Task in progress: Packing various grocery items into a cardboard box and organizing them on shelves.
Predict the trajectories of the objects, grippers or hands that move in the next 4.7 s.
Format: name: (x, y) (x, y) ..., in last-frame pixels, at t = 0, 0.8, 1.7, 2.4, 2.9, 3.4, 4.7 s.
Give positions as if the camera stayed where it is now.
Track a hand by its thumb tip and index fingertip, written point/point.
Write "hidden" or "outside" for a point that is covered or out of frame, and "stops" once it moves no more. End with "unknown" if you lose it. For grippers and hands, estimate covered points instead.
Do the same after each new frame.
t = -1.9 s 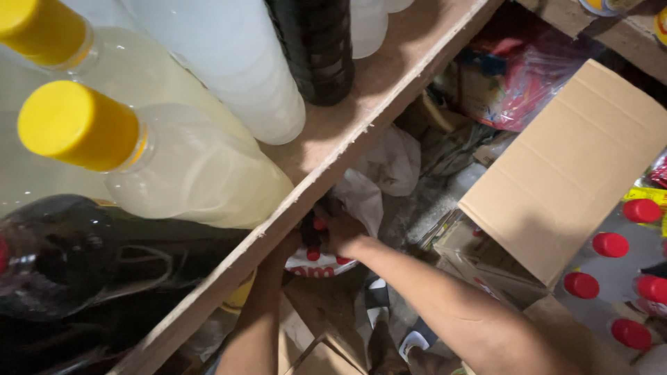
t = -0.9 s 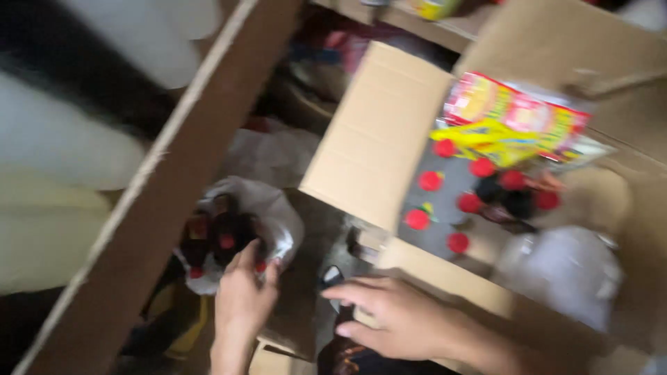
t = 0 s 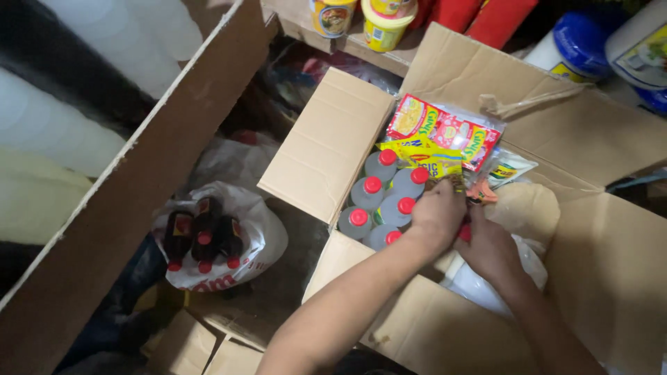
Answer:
dark sauce bottle with red cap: (438, 208) (408, 222) (204, 214) (220, 206) (221, 204) (218, 212) (224, 215)
dark sauce bottle with red cap: (464, 227) (493, 246) (235, 220) (241, 221) (247, 219) (238, 214) (244, 230)
red Ginisa sachet pack: (443, 131) (443, 131) (443, 131) (443, 131) (443, 131) (443, 131) (417, 143)
left hand: (453, 205)/(452, 195) (387, 235)/(394, 211) (200, 218)/(197, 204) (209, 216)/(207, 199) (219, 220)/(212, 196) (214, 229)/(207, 214) (413, 166)/(416, 146)
right hand: (456, 240)/(469, 209) (522, 258)/(532, 236) (218, 227)/(226, 212) (228, 241)/(213, 233) (236, 244)/(236, 240) (205, 242)/(204, 215) (447, 159)/(467, 154)

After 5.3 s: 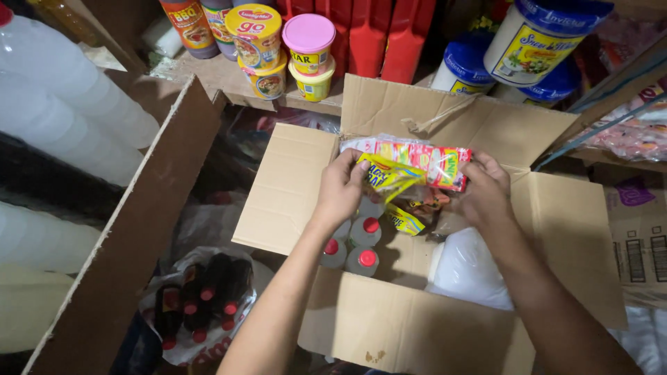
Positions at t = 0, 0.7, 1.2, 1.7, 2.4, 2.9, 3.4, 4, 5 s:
yellow Magic Sarap sachet pack: (391, 175) (375, 225) (420, 254) (407, 239) (387, 247) (319, 284) (333, 292) (344, 295) (339, 295)
red Ginisa sachet pack: (419, 164) (461, 209) (429, 212) (397, 199) (366, 194) (284, 243) (307, 242) (318, 246) (319, 244)
clear pack of pink-white sachets: (365, 147) (365, 147) (365, 147) (365, 147) (365, 147) (365, 147) (365, 147) (293, 197) (384, 213)
left hand: (366, 162)/(368, 162) (374, 188)/(388, 184) (402, 226)/(411, 233) (390, 224)/(398, 224) (380, 241)/(370, 220) (289, 278)/(279, 263) (326, 291)/(312, 264) (330, 296)/(318, 268) (326, 290)/(328, 271)
right hand: (464, 162)/(468, 149) (493, 168)/(501, 147) (436, 195)/(435, 188) (422, 249)/(421, 226) (410, 237)/(402, 236) (323, 281)/(318, 273) (395, 199)/(408, 182) (372, 188)/(384, 154) (442, 204)/(449, 206)

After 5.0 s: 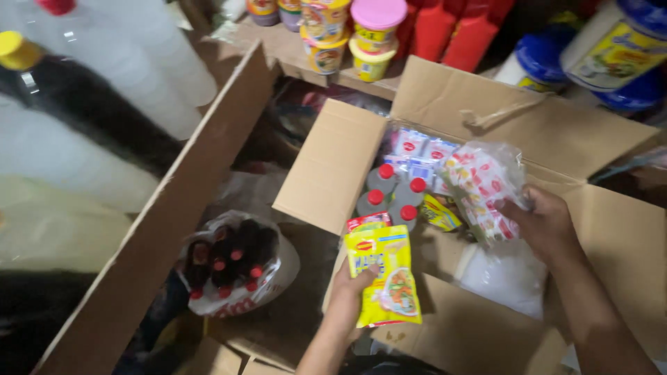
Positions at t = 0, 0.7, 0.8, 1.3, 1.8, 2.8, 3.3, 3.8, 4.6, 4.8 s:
yellow Magic Sarap sachet pack: (382, 275) (440, 228) (438, 226) (428, 228) (535, 244) (529, 253) (524, 255) (460, 252) (449, 258) hidden
red Ginisa sachet pack: (369, 223) (424, 178) (428, 174) (433, 177) (514, 200) (507, 224) (498, 270) (484, 272) (449, 259) (449, 259)
clear pack of pink-white sachets: (486, 192) (470, 217) (472, 217) (464, 236) (487, 220) (490, 276) (476, 271) (492, 270) hidden hidden
clear bottle with red cap: (404, 241) (404, 241) (404, 241) (404, 241) (404, 241) (404, 241) (404, 241) (404, 241) (400, 238) (417, 233)
clear bottle with red cap: (403, 216) (403, 216) (403, 216) (403, 216) (403, 216) (403, 216) (403, 216) (405, 214) (409, 212) (429, 206)
crumpled yellow seasoning sachets: (440, 213) (440, 213) (440, 213) (440, 213) (440, 213) (449, 205) (472, 202) (463, 207) (446, 206) (446, 206)
left hand: (375, 267)/(376, 250) (424, 220)/(426, 200) (424, 221)/(428, 202) (418, 221)/(422, 203) (526, 241)/(493, 200) (463, 207)/(466, 204) (479, 190)/(485, 198) (465, 214)/(463, 212) (422, 247)/(403, 231) (430, 246)/(412, 223)
right hand: (500, 202)/(506, 205) (468, 244)/(468, 236) (471, 244)/(467, 225) (510, 246)/(496, 220) (527, 266)/(523, 239) (523, 264)/(529, 237) (542, 263)/(523, 217) (458, 258)/(437, 229) (404, 222)/(405, 201) (420, 216)/(427, 198)

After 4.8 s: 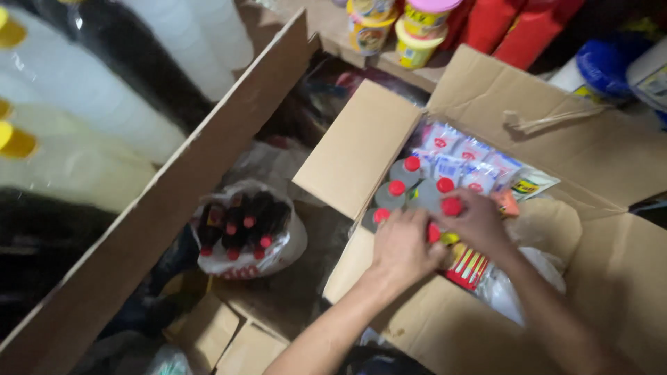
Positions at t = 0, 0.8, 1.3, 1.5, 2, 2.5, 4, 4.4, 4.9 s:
blue-white Ajinomoto sachet pack: (464, 161) (464, 161) (464, 161) (464, 161) (464, 161) (464, 161) (485, 164) (520, 196) (485, 224)
clear bottle with red cap: (427, 233) (409, 233) (409, 233) (405, 232) (400, 239) (398, 240) hidden (397, 243) (397, 243)
clear bottle with red cap: (444, 208) (440, 220) (436, 213) (425, 211) (411, 212) stops
left hand: (438, 249)/(423, 223) (413, 248)/(398, 230) (412, 245)/(402, 233) (416, 252)/(403, 235) (416, 245)/(399, 233) (418, 241)/(406, 230) (450, 215)/(456, 211) (473, 176)/(508, 173) (484, 190)/(480, 164)
right hand: (433, 217)/(443, 200) (433, 234)/(435, 217) (428, 223)/(437, 207) (421, 221)/(430, 205) (419, 225)/(421, 205) (490, 196)/(501, 182) (513, 189)/(533, 150) (537, 226)/(570, 203) (490, 278)/(510, 230)

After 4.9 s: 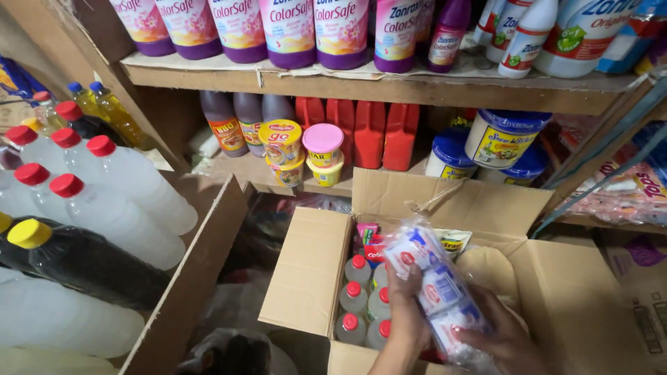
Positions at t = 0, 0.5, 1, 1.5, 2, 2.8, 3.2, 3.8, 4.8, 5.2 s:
red Ginisa sachet pack: (438, 338) (438, 338) (438, 338) (438, 338) (438, 338) (438, 338) (438, 338) (440, 340) (484, 322) (480, 316)
clear pack of pink-white sachets: hidden hidden hidden hidden hidden hidden hidden (456, 316) (480, 288) (466, 283)
blue-white Ajinomoto sachet pack: (438, 292) (353, 222) (293, 139) (292, 123) (294, 124) (297, 133) stops
left hand: (419, 267)/(410, 247) (315, 213)/(306, 201) (252, 129)/(251, 134) (253, 114)/(252, 125) (242, 122)/(239, 130) (434, 324)/(422, 329) (429, 351)/(430, 325) (441, 355)/(434, 353) (408, 304)/(413, 302) (407, 291)/(440, 289)
right hand: (462, 340)/(459, 289) (415, 229)/(412, 213) (333, 146)/(342, 128) (329, 122)/(350, 112) (352, 141)/(360, 125) (444, 309)/(433, 300) (434, 316)/(426, 307) (451, 318)/(464, 302) (512, 322)/(501, 310) (512, 312)/(496, 297)

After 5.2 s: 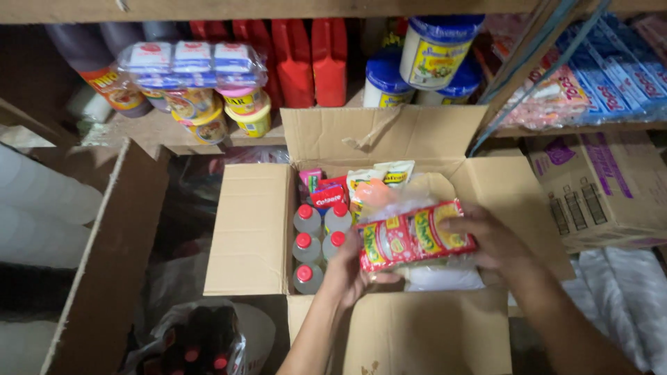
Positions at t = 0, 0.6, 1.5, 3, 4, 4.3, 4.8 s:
red Ginisa sachet pack: (417, 235) (332, 252) (205, 73) (184, 34) (182, 34) (185, 32) (180, 27)
clear pack of pink-white sachets: (401, 207) (310, 219) (223, 104) (180, 52) (180, 49) (183, 46) (187, 41)
left hand: (343, 228)/(377, 219) (296, 285)/(280, 209) (140, 71)/(166, 78) (139, 57)/(118, 25) (150, 63)/(90, 18) (166, 66)/(101, 19) (167, 56)/(105, 22)
right hand: (445, 226)/(431, 214) (364, 264)/(343, 209) (249, 59)/(239, 57) (209, 64)/(200, 22) (216, 66)/(224, 17) (216, 61)/(220, 19) (221, 53)/(227, 27)

